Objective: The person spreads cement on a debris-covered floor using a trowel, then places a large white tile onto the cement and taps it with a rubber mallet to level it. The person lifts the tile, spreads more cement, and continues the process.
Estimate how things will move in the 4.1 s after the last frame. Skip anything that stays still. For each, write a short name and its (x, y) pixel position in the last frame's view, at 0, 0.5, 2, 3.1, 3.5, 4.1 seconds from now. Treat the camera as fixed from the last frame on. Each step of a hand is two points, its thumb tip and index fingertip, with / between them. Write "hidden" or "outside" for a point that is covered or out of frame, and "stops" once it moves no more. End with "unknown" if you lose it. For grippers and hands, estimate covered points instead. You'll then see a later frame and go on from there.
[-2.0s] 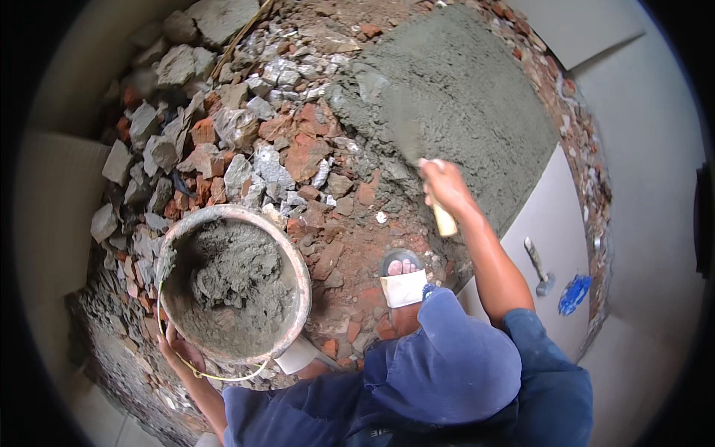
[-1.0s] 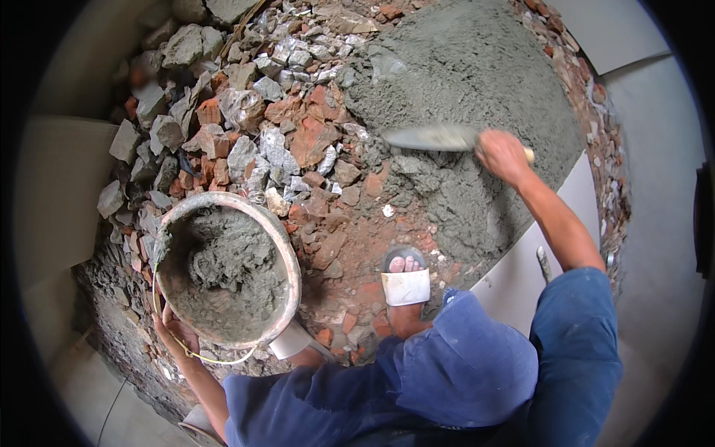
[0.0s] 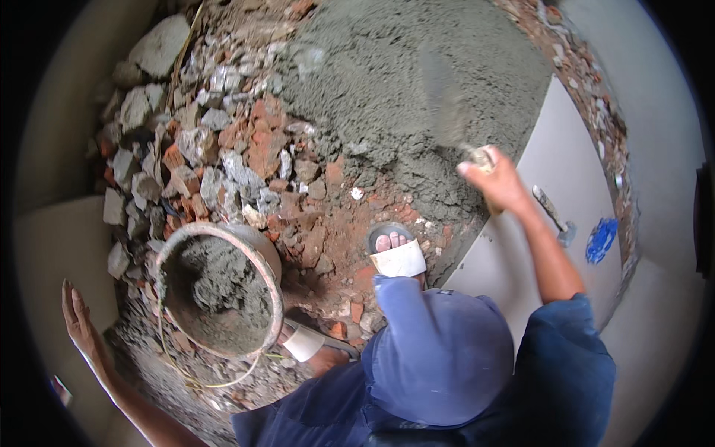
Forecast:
steel trowel with wooden handle: (456, 125) (413, 165) (485, 190) (512, 219) (493, 122) (510, 90)
left hand: (72, 295)/(64, 281) (93, 232)/(87, 218) (87, 247)/(83, 238) (87, 243)/(84, 234) (95, 250)/(88, 240) (100, 273)/(96, 270)
right hand: (467, 167)/(478, 166) (415, 196)/(414, 199) (503, 218)/(511, 215) (522, 252)/(529, 256) (509, 149)/(518, 147) (519, 107)/(517, 118)

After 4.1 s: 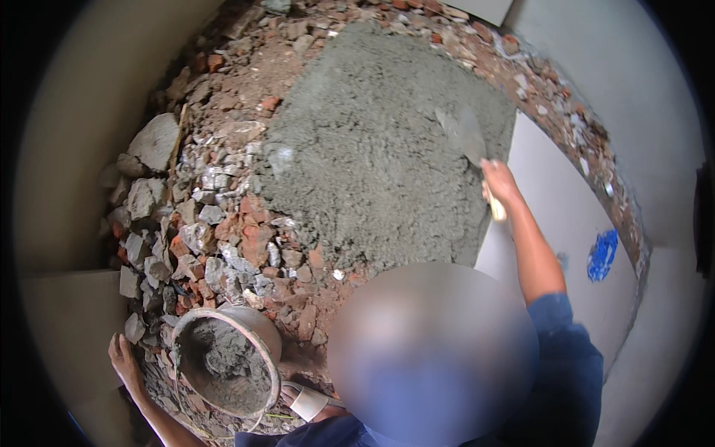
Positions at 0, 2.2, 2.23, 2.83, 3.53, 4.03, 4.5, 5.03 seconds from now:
steel trowel with wooden handle: (471, 145) (487, 227) (484, 233) (454, 256) (494, 211) (504, 210) (499, 188) (504, 201)
right hand: (482, 161)/(483, 171) (478, 253)/(487, 248) (475, 263)/(484, 257) (467, 287)/(479, 285) (496, 236)/(505, 236) (510, 225)/(507, 230) (512, 186)/(509, 193) (508, 214)/(515, 213)

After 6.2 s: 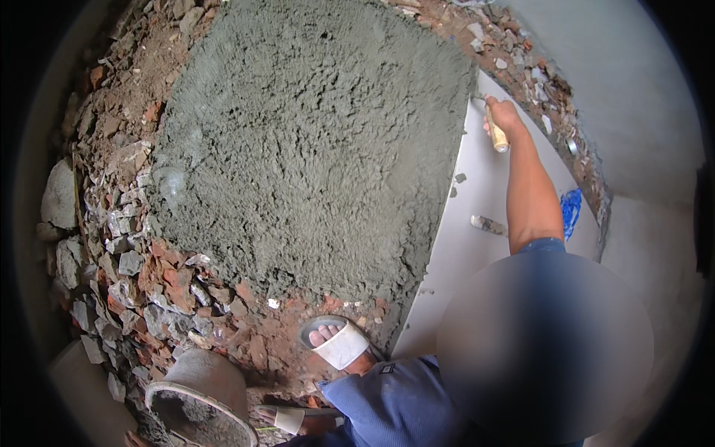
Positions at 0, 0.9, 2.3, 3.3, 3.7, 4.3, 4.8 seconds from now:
steel trowel with wooden handle: (474, 96) (463, 205) (325, 267) (213, 229) (190, 195) (201, 176) (217, 129)
left hand: (127, 428)/(124, 425) (128, 419)/(124, 420) (125, 414)/(121, 411) (142, 438)/(140, 438) (150, 444)/(148, 444) outside outside
right hand: (485, 96)/(486, 110) (470, 222)/(468, 228) (315, 292)/(327, 286) (239, 227)/(255, 208) (215, 192)/(231, 171) (227, 159)/(248, 142) (251, 120)/(271, 105)

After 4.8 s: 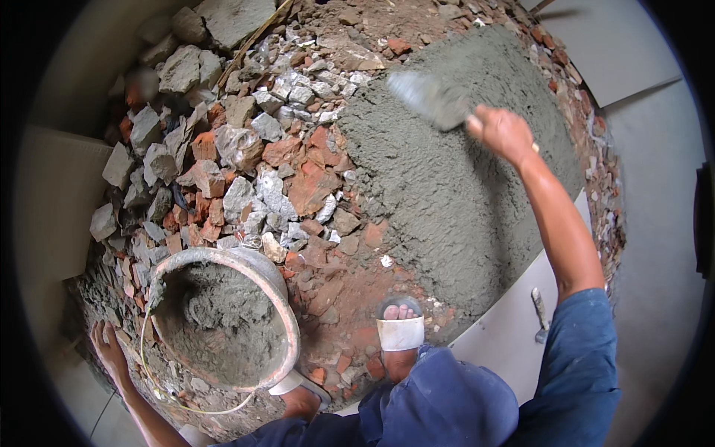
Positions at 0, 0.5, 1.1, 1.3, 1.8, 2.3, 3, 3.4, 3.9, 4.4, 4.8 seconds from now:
steel trowel with wooden handle: (442, 105) (424, 133) (423, 172) (421, 173) (545, 203) (540, 221) (336, 298) (222, 346) (233, 347) stops
left hand: (105, 325)/(99, 323) (105, 319)/(98, 316) (105, 319)/(98, 315) (102, 313)/(96, 309) (102, 305)/(101, 300) (94, 295)/(92, 292) (86, 275)/(86, 272) (88, 319)/(91, 316) outside unknown
right hand: (476, 123)/(488, 124) (447, 145)/(452, 163) (448, 186)/(456, 198) (444, 202)/(458, 200) (540, 217)/(540, 221) (539, 240)/(536, 245) (460, 361)/(451, 320) (257, 357)/(255, 338) (608, 421)/(609, 413) outside outside

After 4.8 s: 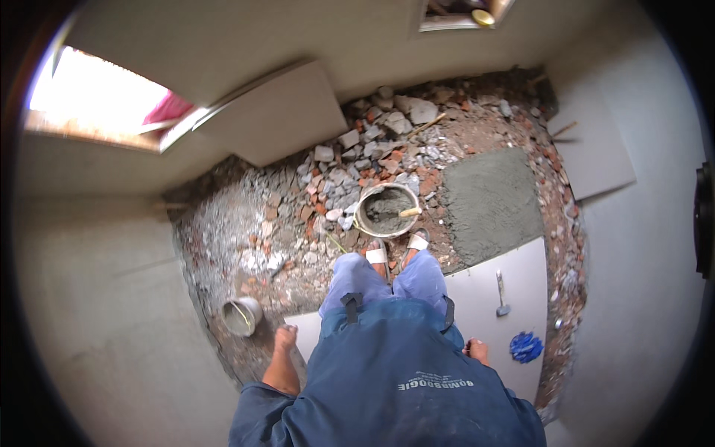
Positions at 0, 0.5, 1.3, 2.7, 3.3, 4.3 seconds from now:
steel trowel with wooden handle: (398, 215) (398, 215) (390, 212) (322, 181) stops
round bucket of cement mortar: (388, 210) (388, 210) (381, 211) (302, 179) stops
left hand: (296, 326)/(293, 327) (338, 283)/(326, 280) (339, 300)/(322, 296) (290, 311)/(291, 312) (323, 275)/(321, 272) (361, 192)/(353, 194)
right hand: (472, 336)/(467, 342) (431, 233)/(432, 240) (385, 204)/(389, 211) (432, 272)/(437, 276) (399, 173)/(394, 171) (366, 385)/(372, 383)

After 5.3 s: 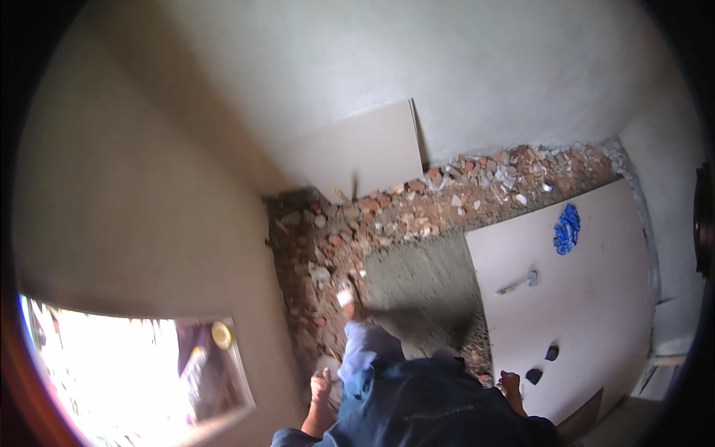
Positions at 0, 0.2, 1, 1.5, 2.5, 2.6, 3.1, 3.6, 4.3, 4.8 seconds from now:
large white square tile: (357, 151) (357, 151) (357, 151) (360, 157) (370, 170) (370, 168) (391, 121) (423, 220) (512, 410) outside
left hand: (326, 370)/(327, 376) (286, 316)/(292, 324) (268, 199)/(269, 204) (284, 155)/(281, 164) (299, 169)/(290, 171) (298, 168)/(289, 170) (228, 88)/(227, 86) (202, 88)/(215, 92) outside outside
right hand: (496, 376)/(497, 378) (462, 361)/(464, 360) (428, 162)/(432, 170) (415, 110)/(428, 116) (438, 137)/(439, 133) (443, 135)/(443, 131) (540, 125)/(548, 132) (572, 261)/(579, 262) (610, 418)/(600, 407) unknown

